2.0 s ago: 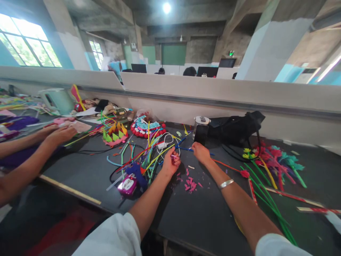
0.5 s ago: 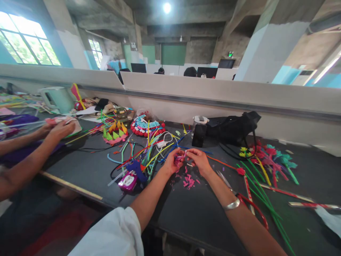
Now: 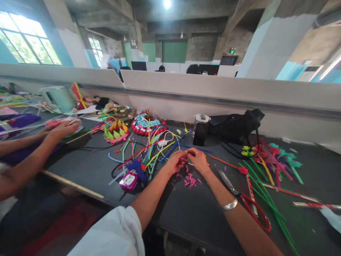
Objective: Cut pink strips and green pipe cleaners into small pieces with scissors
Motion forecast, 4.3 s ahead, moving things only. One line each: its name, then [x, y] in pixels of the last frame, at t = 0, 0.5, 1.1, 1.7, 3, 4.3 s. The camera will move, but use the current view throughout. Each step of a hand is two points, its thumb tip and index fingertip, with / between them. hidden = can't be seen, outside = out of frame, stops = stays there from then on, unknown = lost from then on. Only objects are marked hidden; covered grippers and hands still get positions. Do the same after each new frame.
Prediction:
left hand: [188, 152]/[186, 155] [183, 151]/[181, 154] [183, 149]/[182, 153] [182, 149]/[181, 153] [180, 147]/[180, 151] [179, 147]/[179, 152]
right hand: [186, 154]/[186, 154] [190, 153]/[188, 152] [189, 164]/[191, 163] [183, 238]/[182, 232] [200, 180]/[199, 181] [189, 163]/[190, 165]

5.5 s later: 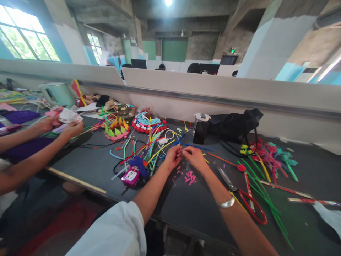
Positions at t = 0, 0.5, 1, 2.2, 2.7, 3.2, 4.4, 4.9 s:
bunch of small pink clippings: [190, 178] [190, 178] [190, 178] [191, 177] [184, 158] [183, 156] [175, 176] [158, 203]
left hand: [181, 144]/[180, 149] [178, 140]/[178, 150] [182, 144]/[180, 149] [184, 146]/[183, 151] [186, 148]/[187, 154] [184, 146]/[185, 153] [182, 160]/[180, 168] [168, 179]/[164, 192]
right hand: [183, 152]/[181, 154] [186, 156]/[185, 157] [190, 169]/[189, 165] [194, 178]/[187, 173] [191, 159]/[189, 160] [193, 173]/[192, 173] [225, 182]/[222, 176] [240, 201]/[239, 192]

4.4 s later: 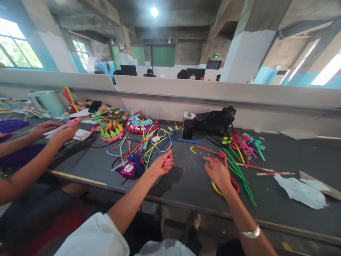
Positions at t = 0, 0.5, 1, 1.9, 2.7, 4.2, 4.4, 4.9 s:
scissors with red and yellow handles: [222, 181] [216, 175] [271, 195] stops
bunch of small pink clippings: [166, 164] [152, 184] [147, 190] [146, 190] [146, 191] [165, 150] stops
left hand: [171, 151]/[169, 157] [160, 165]/[157, 176] [154, 169]/[151, 183] [154, 172]/[149, 186] [153, 172]/[148, 187] [171, 147]/[167, 154] [170, 150]/[168, 156] [170, 150]/[168, 156]
right hand: [206, 164]/[204, 161] [219, 179]/[218, 173] [266, 194]/[270, 193] [188, 180]/[188, 164] [168, 164]/[170, 152] [190, 161]/[192, 160] [190, 162]/[192, 161] [197, 159]/[198, 159]

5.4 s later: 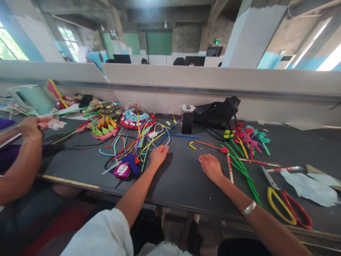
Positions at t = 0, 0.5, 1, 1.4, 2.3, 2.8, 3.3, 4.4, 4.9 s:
bunch of small pink clippings: [163, 149] [164, 150] [164, 150] [163, 150] [164, 151] [164, 150] [163, 151] [164, 151] [168, 154]
left hand: [168, 147]/[165, 154] [168, 147]/[165, 154] [168, 148]/[165, 154] [168, 148]/[165, 155] [167, 148]/[165, 155] [167, 149]/[165, 155] [168, 148]/[165, 155] [168, 149]/[166, 154] [172, 155]/[171, 156]
right hand: [201, 160]/[201, 161] [200, 161]/[201, 162] [200, 151]/[201, 147] [200, 154]/[201, 150] [203, 155]/[203, 150] [202, 155]/[203, 151] [197, 163]/[198, 161] [201, 156]/[201, 150] [179, 229]/[173, 194]

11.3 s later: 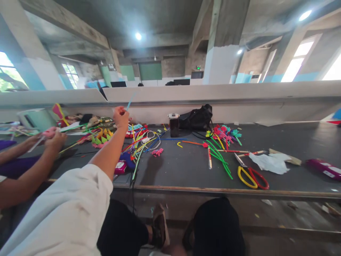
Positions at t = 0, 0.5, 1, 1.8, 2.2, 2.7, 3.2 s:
light blue pipe cleaner: [127, 108] [158, 174] [174, 217] [193, 196] [184, 208] [172, 206] [177, 203]
left hand: [128, 112]/[124, 108] [156, 175]/[157, 178] [165, 229]/[160, 235] [147, 223]/[140, 234] [157, 209]/[159, 208] [179, 203]/[180, 208] [168, 190]/[168, 193]

